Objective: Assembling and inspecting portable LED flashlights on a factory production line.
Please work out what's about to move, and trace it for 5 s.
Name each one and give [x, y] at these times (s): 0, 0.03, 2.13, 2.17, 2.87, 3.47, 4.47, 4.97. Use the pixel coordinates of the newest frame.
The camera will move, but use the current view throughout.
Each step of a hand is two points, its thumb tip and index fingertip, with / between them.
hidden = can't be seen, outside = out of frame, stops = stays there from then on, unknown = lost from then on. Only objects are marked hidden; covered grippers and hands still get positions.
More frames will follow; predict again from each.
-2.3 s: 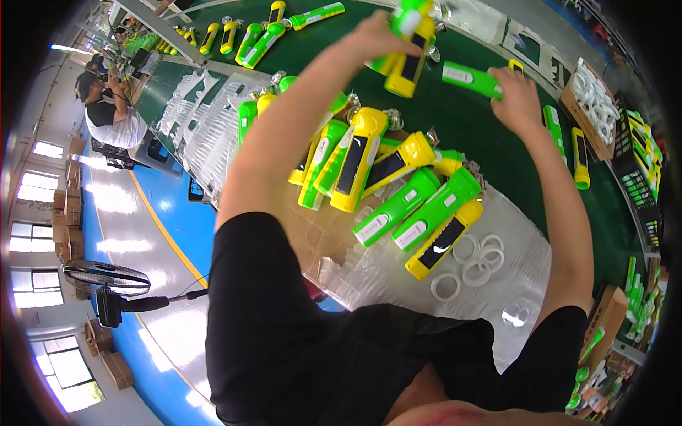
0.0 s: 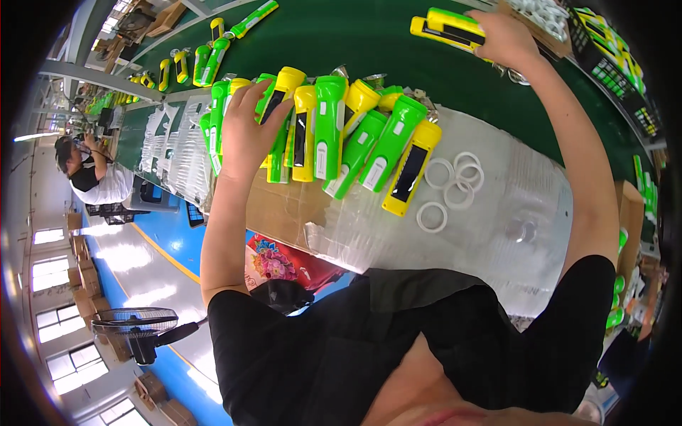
pair of green flashlights with white rims: hidden hidden [609, 249] [609, 247] [613, 264] [562, 171] [604, 144] [604, 144]
pair of green and yellow flashlights with white rims: hidden hidden [616, 330] [616, 330] [616, 330] [616, 330] [616, 330] [610, 306]
left hand: [291, 102]/[272, 81] [298, 101]/[279, 78] [410, 137]/[416, 113] [410, 140]/[416, 117] [492, 214]/[516, 210] [584, 164]/[584, 115] [560, 141]/[567, 125] [548, 189]/[561, 172]
right hand: [489, 44]/[480, 11] [493, 43]/[477, 11] [610, 256]/[618, 259] [608, 251]/[615, 255] [606, 268]/[615, 270] [590, 171]/[583, 150] [605, 329]/[619, 298] [595, 303]/[600, 283]

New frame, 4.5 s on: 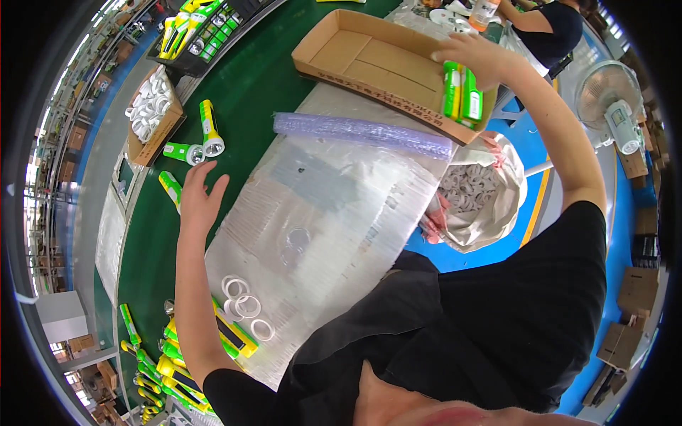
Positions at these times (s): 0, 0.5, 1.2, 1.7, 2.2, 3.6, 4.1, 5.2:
pair of green and yellow flashlights with white rims: [456, 91] [430, 92] [251, 89] [253, 103] stops
green flashlight with white rim: [472, 98] [472, 98] [472, 98] [472, 98] [444, 87] [193, 198] stops
shallow cardboard box: [392, 72] [392, 72] [392, 72] [392, 72] [392, 72] [336, 113] outside hidden
left hand: [223, 177]/[213, 161] [245, 227]/[233, 205] [260, 305]/[244, 287] [276, 287]/[263, 265] [288, 327]/[272, 313] [276, 321]/[214, 322] outside unknown
right hand: [479, 79]/[439, 57] [442, 97]/[421, 86] [247, 74]/[262, 46] [466, 95]/[435, 79] [446, 81]/[440, 61] [386, 146]/[384, 129] outside [318, 248]/[301, 234]

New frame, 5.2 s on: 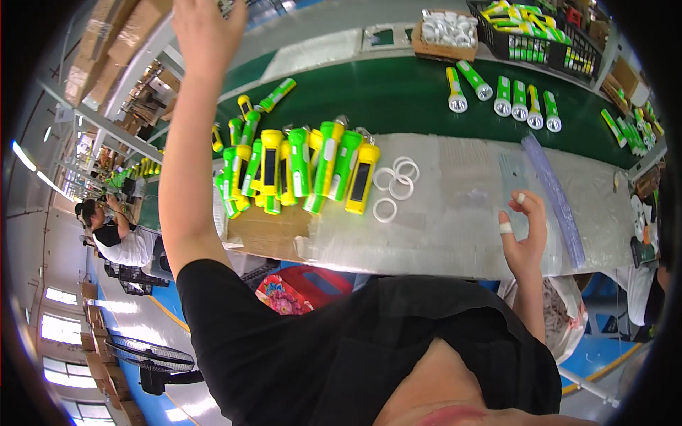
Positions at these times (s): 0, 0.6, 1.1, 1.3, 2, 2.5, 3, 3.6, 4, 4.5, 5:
long sleeve of clear lenses: [556, 197] [556, 197] [556, 197] [558, 199] [550, 215] [552, 226] [554, 226] [550, 227] [550, 225] [562, 220] [574, 210]
small stack of clear lenses: hidden hidden hidden hidden hidden hidden hidden hidden [490, 190] [475, 172] [452, 200]
yellow and green solar flashlight: [325, 165] [335, 154] [424, 213] [420, 187] [413, 185] stops
left hand: [244, 3]/outside [341, 151]/[334, 117] [431, 210]/[428, 170] [428, 184]/[424, 147] [502, 188]/[496, 178] [508, 185]/[502, 186] [507, 211]/[507, 207] [499, 193]/[490, 192] [493, 188]/[485, 186] [473, 174]/[467, 165] [452, 209]/[447, 184]
right hand: [506, 213]/[517, 194] [462, 220]/[461, 206] [524, 191]/[538, 181] [543, 177]/[563, 166] [510, 198]/[520, 176] [505, 207]/[514, 186] [508, 210]/[512, 186] [501, 211]/[512, 188] [501, 211]/[512, 189] [518, 198]/[527, 181] [505, 189]/[515, 167]

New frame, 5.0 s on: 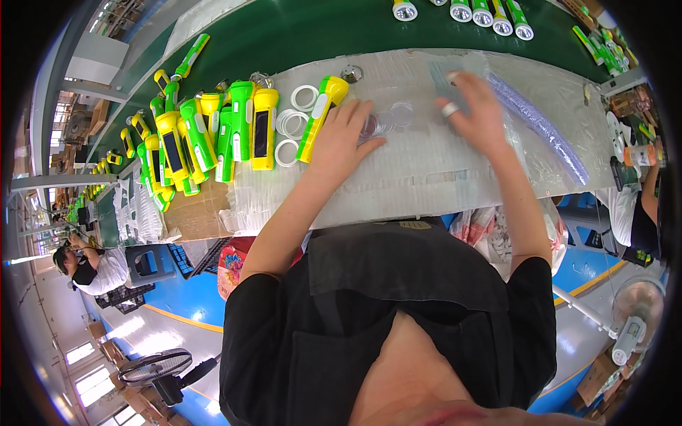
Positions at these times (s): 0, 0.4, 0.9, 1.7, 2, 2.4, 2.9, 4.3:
small stack of clear lenses: [372, 126] [358, 128] [358, 128] [358, 128] [358, 128] [358, 128] [358, 128] hidden
yellow and green solar flashlight: [321, 117] [331, 111] [362, 146] [345, 204] [354, 206] [383, 189] [367, 197] [355, 144]
white plastic ring: hidden hidden hidden [286, 123] [286, 123] [286, 123] [286, 123] [327, 109]
left hand: [378, 134]/[366, 106] [340, 139]/[319, 111] [350, 172]/[333, 146] [308, 164]/[334, 147] [345, 182]/[356, 159] [363, 143]/[349, 113] [351, 173]/[356, 141] [338, 142]/[332, 113]
right hand: [444, 101]/[453, 75] [374, 109]/[372, 99] [357, 121]/[344, 111] [332, 187]/[327, 167] [333, 185]/[329, 168] [382, 149]/[370, 138] [354, 171]/[348, 155] [337, 126]/[334, 98]

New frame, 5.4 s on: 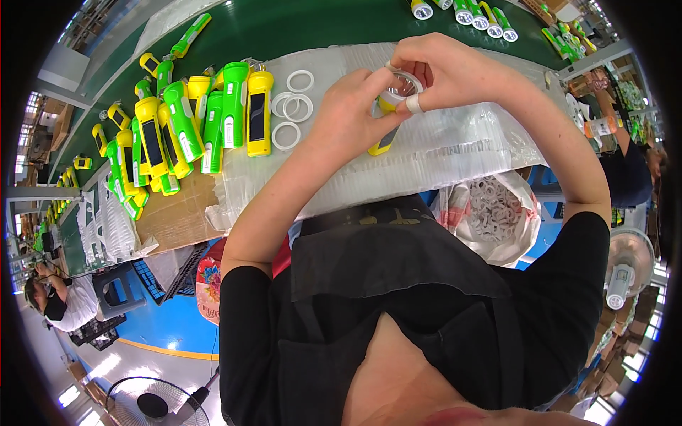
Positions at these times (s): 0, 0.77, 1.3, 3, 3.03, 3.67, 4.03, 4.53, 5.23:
yellow and green solar flashlight: [388, 119] [396, 119] [395, 118] [418, 5] stops
green and yellow solar flashlight: [233, 104] [233, 104] [233, 104] [302, 89] [318, 100] [369, 174] [376, 182] [399, 161] [396, 175]
white plastic ring: [401, 85] [414, 78] [411, 82] [427, 16] stops
left hand: [406, 113]/[399, 87] [418, 106]/[412, 82] [416, 106]/[410, 80] [304, 83]/[287, 42] [319, 92]/[305, 51] [344, 111]/[347, 100] [350, 143]/[363, 130] [362, 124]/[347, 91] [376, 149]/[391, 123]
right hand: [410, 104]/[406, 75] [414, 86]/[430, 68] [410, 91]/[422, 69] [311, 60]/[307, 54] [313, 58]/[307, 53] [353, 155]/[334, 138] [358, 152]/[337, 139] [400, 116]/[377, 111] [384, 146]/[367, 136]

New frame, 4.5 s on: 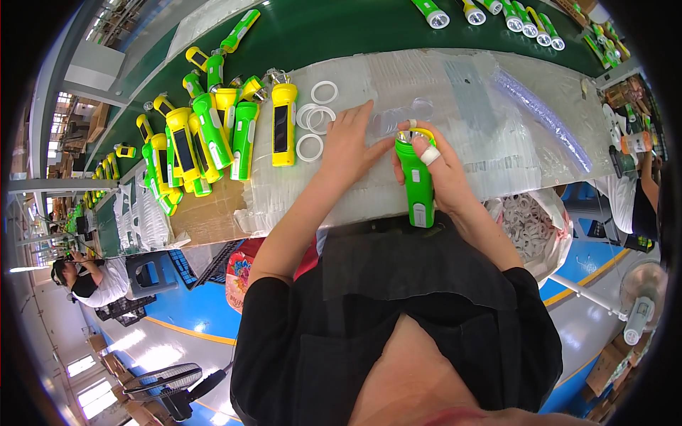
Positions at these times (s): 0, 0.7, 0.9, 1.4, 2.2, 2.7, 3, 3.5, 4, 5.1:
green and yellow solar flashlight: [417, 179] [412, 194] [410, 198] [419, 194] [438, 168] [439, 166] [442, 163] [471, 168] [455, 164] [395, 197]
left hand: [386, 136]/[371, 102] [390, 169]/[407, 142] [388, 172]/[408, 147] [388, 173]/[408, 147] [404, 156]/[403, 136] [412, 156]/[413, 141] [404, 151]/[407, 140] [349, 126]/[383, 127] [385, 123]/[401, 119] [409, 216]/[409, 126]
right hand: [418, 134]/[397, 126] [398, 166]/[385, 153] [393, 170]/[381, 155] [396, 178]/[383, 161] [411, 178]/[416, 141] [420, 173]/[419, 136] [422, 172]/[425, 130] [442, 168]/[453, 125] [424, 169]/[434, 123] [385, 172]/[374, 142]

